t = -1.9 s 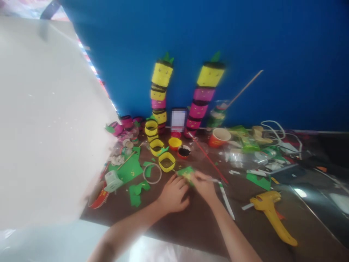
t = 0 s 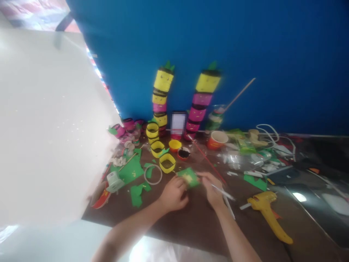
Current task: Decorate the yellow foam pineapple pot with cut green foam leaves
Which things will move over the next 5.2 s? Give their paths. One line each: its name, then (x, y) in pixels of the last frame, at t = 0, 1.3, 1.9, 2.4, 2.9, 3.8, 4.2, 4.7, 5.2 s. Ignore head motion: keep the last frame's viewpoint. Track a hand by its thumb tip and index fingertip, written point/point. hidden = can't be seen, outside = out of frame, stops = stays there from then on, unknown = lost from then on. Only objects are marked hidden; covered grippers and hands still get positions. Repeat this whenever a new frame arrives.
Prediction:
white pen: (222, 191) (236, 183) stops
black-handled scissors: hidden (214, 192) (193, 188) stops
pale yellow foam scrap: (187, 178) (190, 182) (187, 167) (188, 170) stops
left hand: (187, 195)/(191, 187) (185, 185)/(186, 187) (188, 171)/(186, 169) (188, 175)/(187, 173) (188, 175)/(187, 174) (186, 175)/(186, 173) (186, 175)/(186, 172) (185, 174)/(185, 171) (183, 173)/(184, 171)
right hand: (203, 176)/(197, 176) (217, 204)/(217, 203) (192, 187)/(192, 195) (194, 186)/(189, 192) (193, 186)/(191, 194) (193, 188)/(193, 196) (192, 189)/(194, 197) stops

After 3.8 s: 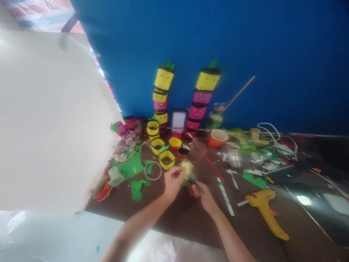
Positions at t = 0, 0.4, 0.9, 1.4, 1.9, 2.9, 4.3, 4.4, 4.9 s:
right hand: (191, 184)/(191, 192) (190, 184)/(192, 192) (190, 185)/(194, 193) (190, 186)/(194, 194) (190, 188)/(195, 195) (192, 192)/(197, 199) (197, 192)/(193, 199) stops

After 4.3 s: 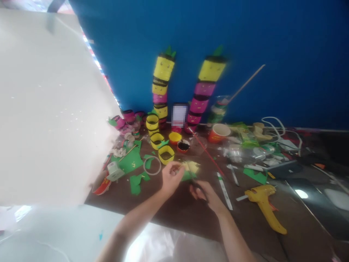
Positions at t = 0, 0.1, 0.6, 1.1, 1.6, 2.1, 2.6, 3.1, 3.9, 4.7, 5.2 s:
left hand: (184, 166)/(181, 166) (185, 167)/(182, 166) (184, 167)/(181, 166) (184, 167)/(181, 166) (185, 167)/(181, 166) (188, 170)/(181, 166) (186, 167)/(184, 168) (186, 167)/(183, 174) (185, 168)/(182, 175) (186, 169)/(186, 169) (186, 169)/(185, 169)
right hand: (196, 187)/(192, 194) (197, 187)/(192, 193) (195, 187)/(193, 194) (195, 187)/(195, 194) (195, 186)/(194, 193) (194, 185)/(195, 192) (190, 185)/(194, 193) stops

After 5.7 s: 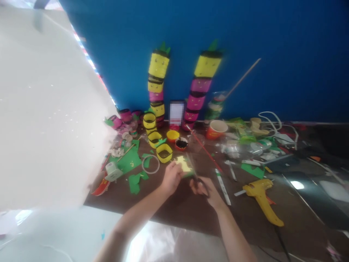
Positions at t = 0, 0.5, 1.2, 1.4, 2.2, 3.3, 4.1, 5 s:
black-handled scissors: (196, 178) (208, 186) (203, 176) hidden hidden hidden hidden hidden
pale yellow foam scrap: (183, 164) (190, 165) (191, 165) (193, 167) (196, 168) (187, 169) (192, 172) (187, 172)
square green foam piece: (187, 172) (187, 172) (187, 172) (187, 172) (187, 172) (187, 172) (187, 172) (179, 171)
left hand: (182, 163)/(181, 164) (188, 168)/(184, 165) (194, 176)/(189, 166) (197, 178)/(192, 169) (197, 181)/(195, 171) (162, 166)/(156, 154) (163, 168)/(156, 153) (179, 180)/(182, 172)
right hand: (198, 182)/(192, 186) (206, 192)/(217, 206) (204, 184)/(200, 181) (199, 181)/(193, 178) (199, 179)/(196, 179) (187, 168)/(184, 171) (196, 177)/(191, 176) (190, 176)/(183, 172)

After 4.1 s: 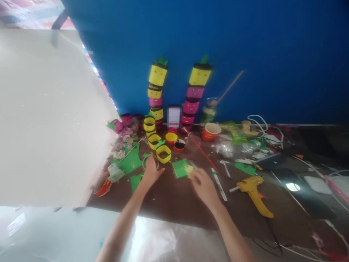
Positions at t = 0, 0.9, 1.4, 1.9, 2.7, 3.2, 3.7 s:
left hand: (162, 168)/(156, 155) (178, 179)/(181, 171) (179, 180)/(185, 171) (178, 180)/(185, 171) (178, 180)/(184, 171) (178, 180)/(184, 171) (178, 180)/(182, 173)
right hand: (193, 175)/(189, 175) (188, 175)/(182, 171) (189, 173)/(183, 172) (188, 172)/(184, 172) (188, 170)/(184, 169) (188, 169)/(184, 170) (191, 171)/(188, 172)

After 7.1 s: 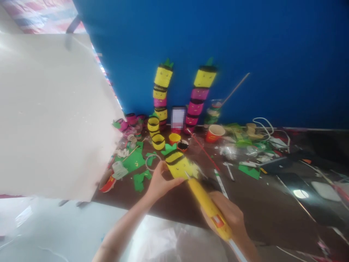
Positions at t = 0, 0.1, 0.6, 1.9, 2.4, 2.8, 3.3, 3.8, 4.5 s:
yellow foam pineapple pot: (178, 165) (178, 165) (178, 165) (177, 166) (180, 169) (183, 172) stops
yellow hot glue gun: (208, 206) (207, 206) (206, 205) hidden (248, 194) stops
left hand: (183, 179)/(173, 166) (182, 179)/(172, 166) (182, 178)/(171, 165) (179, 174)/(174, 164) (182, 181)/(173, 168) (187, 188)/(177, 172) stops

